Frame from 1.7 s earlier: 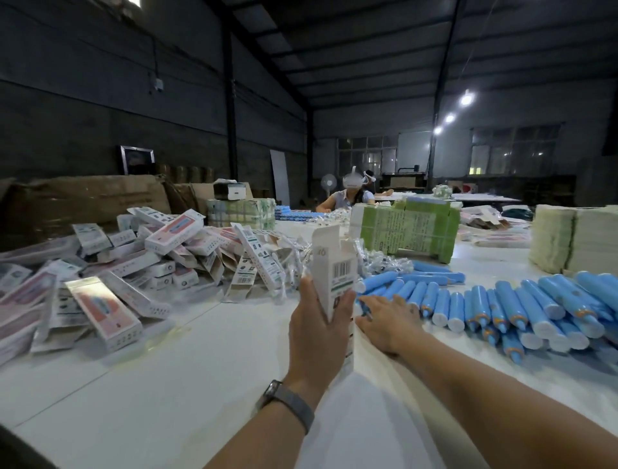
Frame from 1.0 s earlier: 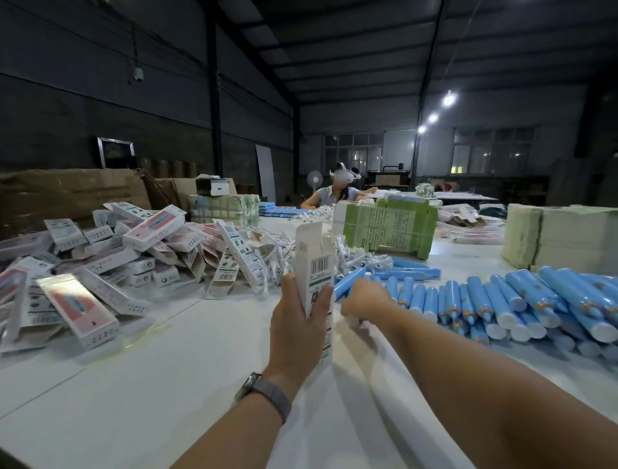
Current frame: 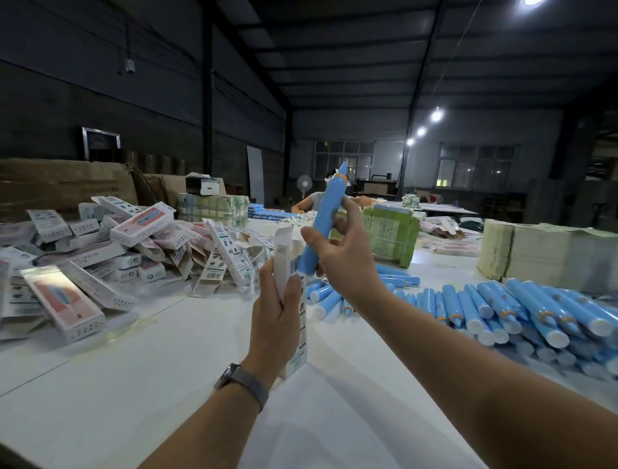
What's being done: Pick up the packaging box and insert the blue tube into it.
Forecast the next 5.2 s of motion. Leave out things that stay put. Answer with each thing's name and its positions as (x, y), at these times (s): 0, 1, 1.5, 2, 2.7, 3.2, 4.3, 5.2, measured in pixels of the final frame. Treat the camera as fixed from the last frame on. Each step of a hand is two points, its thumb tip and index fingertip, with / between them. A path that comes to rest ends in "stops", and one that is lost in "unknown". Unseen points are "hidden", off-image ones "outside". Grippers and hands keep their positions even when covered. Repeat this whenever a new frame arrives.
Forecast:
white toothbrush packaging box: (292, 300) (285, 279) (272, 275) (257, 277) (251, 271) (251, 273) (290, 294) (292, 300)
blue tube: (324, 219) (300, 228) hidden hidden hidden hidden hidden hidden
brush head in clear wrapper: hidden hidden hidden hidden hidden (290, 290) (325, 213) hidden
left hand: (295, 275)/(287, 261) (300, 275)/(283, 271) (287, 283)/(269, 263) (269, 271)/(249, 258) (264, 273)/(245, 254) (265, 272)/(246, 254) (293, 283)/(280, 275) (292, 273)/(281, 255)
right hand: (302, 226)/(332, 194) (291, 227)/(308, 208) (278, 259)/(279, 256) (303, 281)/(301, 266) (273, 305)/(274, 287) (297, 293)/(296, 291) (316, 224)/(333, 196) (296, 252)/(297, 246)

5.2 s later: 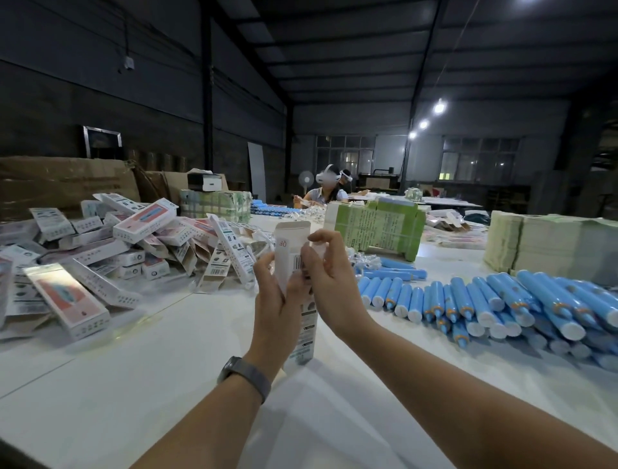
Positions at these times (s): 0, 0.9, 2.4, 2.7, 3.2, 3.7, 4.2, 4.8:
white toothbrush packaging box: (300, 295) (305, 301) (306, 307) stops
left hand: (301, 267)/(289, 249) (292, 260)/(301, 244) (290, 261)/(300, 244) (288, 253)/(301, 251) (288, 254)/(301, 243) (292, 255)/(298, 234) (291, 259)/(297, 232) (290, 258)/(296, 239)
right hand: (304, 246)/(305, 239) (300, 250)/(309, 252) (298, 252)/(302, 255) (299, 254)/(298, 255) (296, 253)/(294, 252) (295, 243)/(291, 249) (293, 236)/(293, 246) (294, 245)/(294, 252)

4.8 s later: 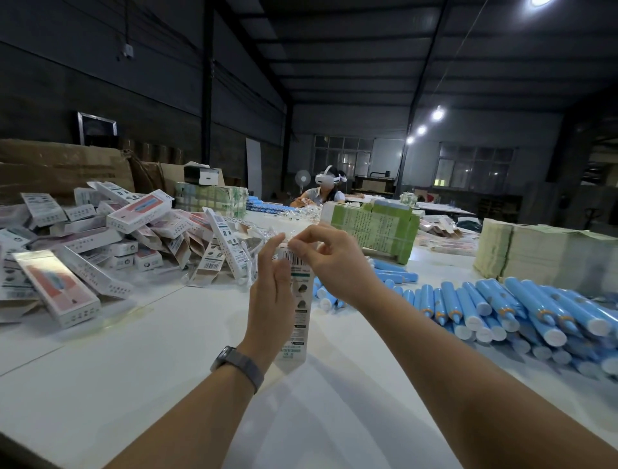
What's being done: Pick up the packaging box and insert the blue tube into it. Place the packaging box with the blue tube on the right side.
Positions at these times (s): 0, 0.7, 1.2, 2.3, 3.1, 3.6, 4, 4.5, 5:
white toothbrush packaging box: (299, 305) (299, 304) (299, 305) (566, 383) hidden hidden hidden hidden hidden
white and pink packaging box: (56, 286) (56, 286) (56, 286) (56, 286) (56, 286) (56, 286) (56, 286) (66, 277) (141, 275)
left hand: (285, 255)/(293, 236) (285, 251)/(296, 243) (286, 255)/(295, 243) (293, 277)/(299, 264) unknown
right hand: (290, 241)/(290, 249) (293, 246)/(305, 248) (293, 251)/(302, 246) (488, 314)/(498, 293) unknown

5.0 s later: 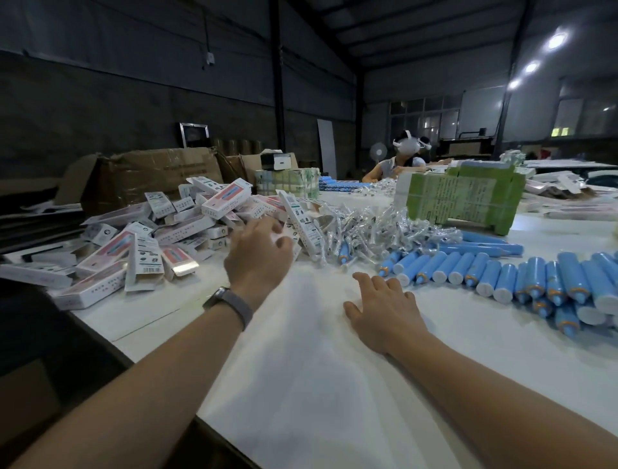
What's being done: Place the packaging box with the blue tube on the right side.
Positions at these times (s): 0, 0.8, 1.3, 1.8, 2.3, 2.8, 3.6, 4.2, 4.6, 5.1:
white and pink packaging box: (226, 250) (377, 239) (350, 250) (345, 248) (344, 248) (347, 247) (342, 250) (328, 236) (332, 237) (340, 239)
blue tube: hidden (413, 266) (413, 266) (392, 300) (396, 233) (371, 161) hidden hidden hidden hidden
brush head in clear wrapper: hidden hidden hidden hidden hidden hidden hidden hidden (372, 259) (380, 188)
left hand: (280, 234)/(280, 230) (363, 266)/(385, 261) (357, 260)/(355, 259) (356, 259)/(355, 256) (355, 258)/(351, 256) (363, 261)/(353, 260) (359, 260)/(348, 260) (346, 256)/(333, 255) (345, 256)/(334, 253) (354, 263)/(339, 263)
right hand: (346, 298)/(355, 270) (359, 273)/(366, 264) (404, 290)/(401, 265) (386, 278)/(394, 281) (387, 232)/(406, 215) (356, 167)/(383, 130) (343, 200)/(345, 208) (384, 266)/(378, 252) (379, 257)/(377, 257) (397, 159)/(400, 159)

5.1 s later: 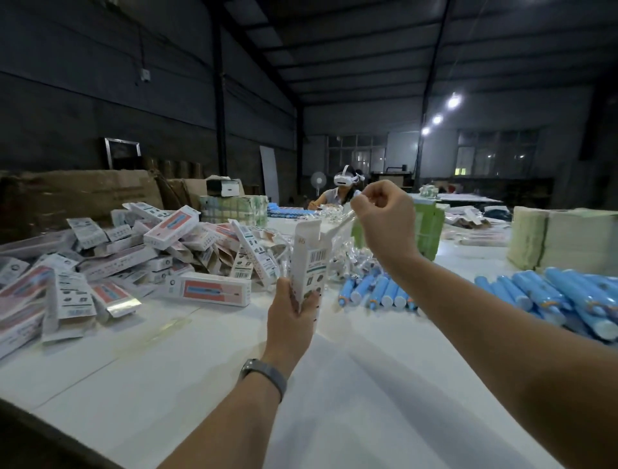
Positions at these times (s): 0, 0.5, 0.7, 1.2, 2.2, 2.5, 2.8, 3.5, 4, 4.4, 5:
white and pink packaging box: (309, 276) (314, 277) (319, 288) (325, 292) (327, 300) (328, 299) (327, 299) (326, 300) (326, 306) stops
brush head in clear wrapper: (340, 225) (332, 237) hidden hidden hidden hidden hidden hidden hidden hidden hidden
left hand: (314, 294)/(300, 295) (321, 293)/(305, 295) (325, 290)/(317, 290) (334, 291)/(311, 255) (316, 267)/(320, 251) (316, 266)/(324, 251) (317, 268)/(322, 251) (310, 263)/(319, 245) (313, 266)/(316, 247) (317, 264)/(304, 243) (316, 268)/(321, 246)
right hand: (354, 201)/(356, 201) (316, 236)/(325, 248) (318, 239)/(324, 222) (327, 266)/(335, 238) (322, 273)/(332, 238) (324, 273)/(328, 243) (323, 276)/(328, 252) (324, 253)/(321, 254) (323, 254)/(316, 244) (326, 255)/(322, 249) (321, 252)/(321, 251)

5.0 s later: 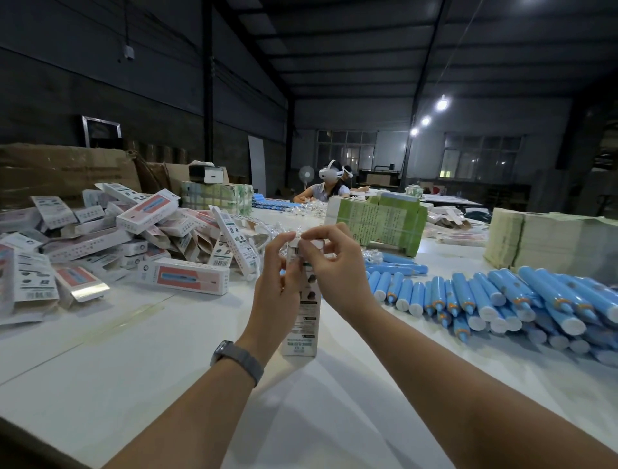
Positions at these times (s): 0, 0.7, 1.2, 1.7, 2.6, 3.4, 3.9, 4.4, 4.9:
left hand: (295, 256)/(301, 234) (297, 257)/(300, 230) (298, 259)/(294, 227) (302, 261)/(291, 224) (291, 256)/(292, 227) (323, 283)/(290, 230) (321, 292)/(288, 228) (320, 291)/(280, 227) (321, 292)/(290, 228)
right hand: (301, 241)/(301, 239) (301, 242)/(293, 238) (290, 237)/(285, 237) (291, 228)/(284, 231) (289, 230)/(287, 235) (281, 229)/(287, 240) (295, 231)/(285, 236) (288, 229)/(282, 237) (287, 228)/(288, 236)

